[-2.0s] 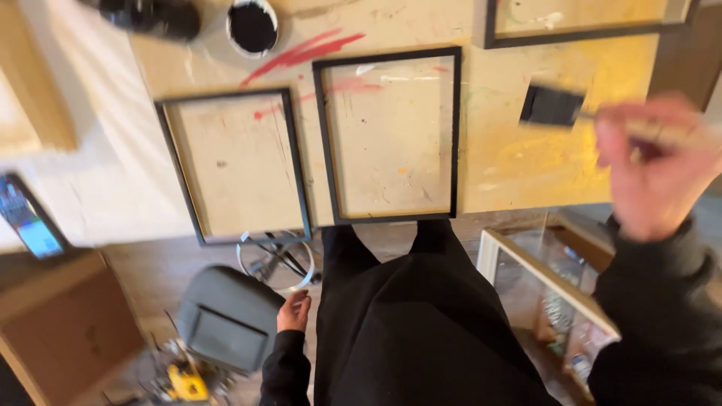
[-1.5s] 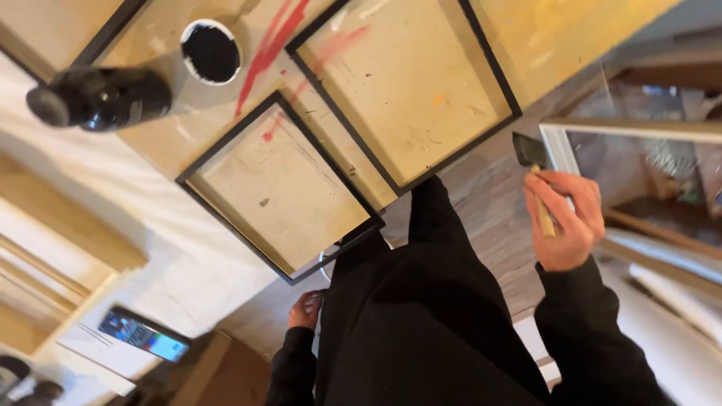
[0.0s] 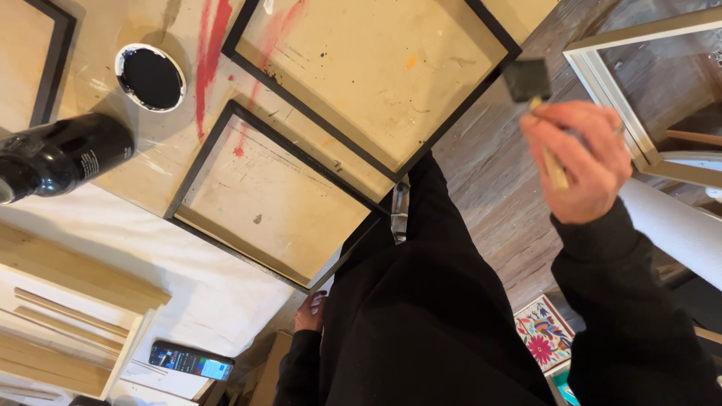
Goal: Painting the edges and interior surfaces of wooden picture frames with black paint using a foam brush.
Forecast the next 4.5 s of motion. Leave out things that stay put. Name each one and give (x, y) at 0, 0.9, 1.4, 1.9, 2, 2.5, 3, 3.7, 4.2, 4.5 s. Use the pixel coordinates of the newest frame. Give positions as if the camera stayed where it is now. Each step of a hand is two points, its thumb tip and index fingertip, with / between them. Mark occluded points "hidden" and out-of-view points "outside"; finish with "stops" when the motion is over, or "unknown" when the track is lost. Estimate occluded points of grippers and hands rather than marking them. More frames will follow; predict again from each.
black foam brush with wooden handle: (539, 118) (491, 163) (491, 164) (489, 172) (472, 187) (468, 188) (452, 203) (440, 217) (397, 149) (305, 173)
left hand: (324, 299)/(324, 292) (327, 298)/(325, 291) (328, 297)/(327, 290) (328, 297)/(327, 290) (328, 297)/(328, 290) (330, 298)/(329, 291) (331, 298)/(330, 291) (339, 295)/(337, 288) (395, 281)/(392, 277) (458, 270)/(453, 266)
right hand: (520, 140)/(519, 128) (487, 176)/(482, 164) (487, 176)/(479, 164) (486, 184)/(479, 169) (474, 202)/(461, 187) (468, 197)/(457, 183) (452, 211)/(441, 200) (448, 224)/(432, 214) (400, 150)/(396, 138) (323, 187)/(316, 175)

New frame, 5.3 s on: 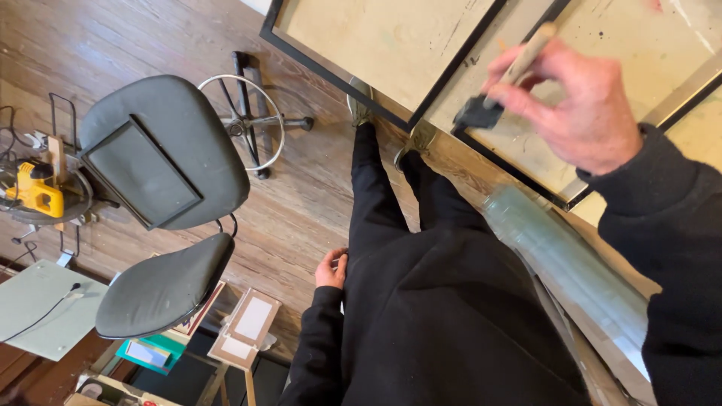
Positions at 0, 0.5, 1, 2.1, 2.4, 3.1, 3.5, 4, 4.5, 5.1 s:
black foam brush with wooden handle: (504, 81) (485, 108) (624, 98) (581, 129) (554, 139) (613, 111) (675, 58) (611, 88) (576, 151) (543, 199)
right hand: (490, 91)/(495, 73) (480, 117)/(482, 99) (605, 93)/(628, 84) (563, 135)/(574, 123) (547, 149)/(555, 139) (617, 102)/(620, 96) (648, 76)/(653, 70) (613, 102)/(617, 104) (571, 161)/(577, 148) (540, 212)/(545, 194)

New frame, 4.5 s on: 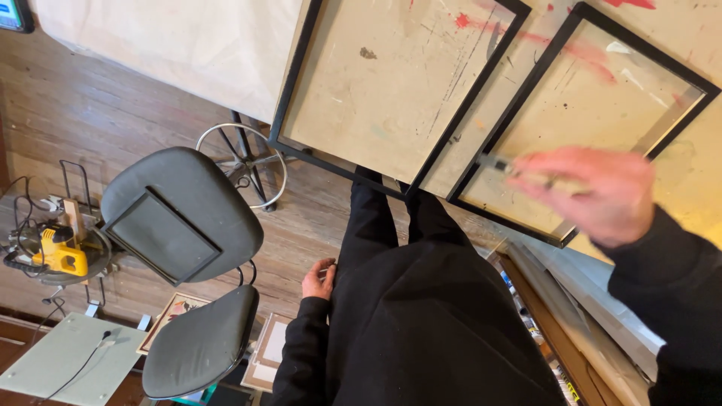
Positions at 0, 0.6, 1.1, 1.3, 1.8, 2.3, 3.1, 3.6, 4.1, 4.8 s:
black foam brush with wooden handle: (525, 173) (501, 223) (595, 105) (658, 47) (620, 94) (651, 94) (662, 70) (597, 130) (579, 159) (648, 70)
right hand: (521, 183)/(525, 169) (500, 235)/(502, 219) (579, 127)/(583, 127) (652, 74)/(642, 62) (619, 92)/(640, 75) (619, 124)/(619, 113) (668, 99)/(679, 69) (616, 122)/(605, 127) (577, 167)/(580, 159) (629, 81)/(625, 83)

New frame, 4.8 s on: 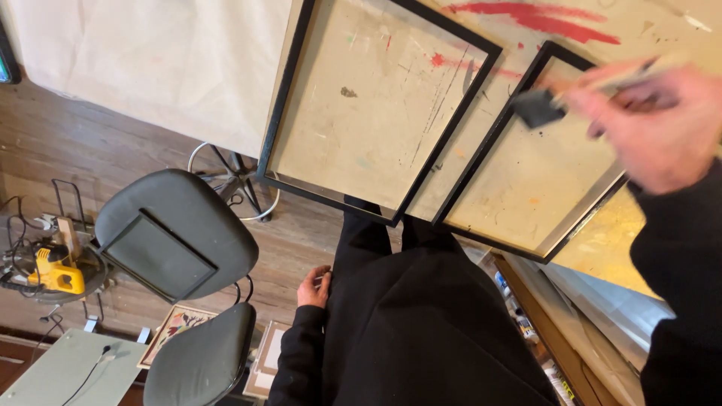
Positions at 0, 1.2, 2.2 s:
black foam brush with wooden handle: (587, 90) (613, 63) (480, 195)
right hand: (571, 101)/(569, 103) (641, 55)/(632, 56) (487, 196)/(493, 185)

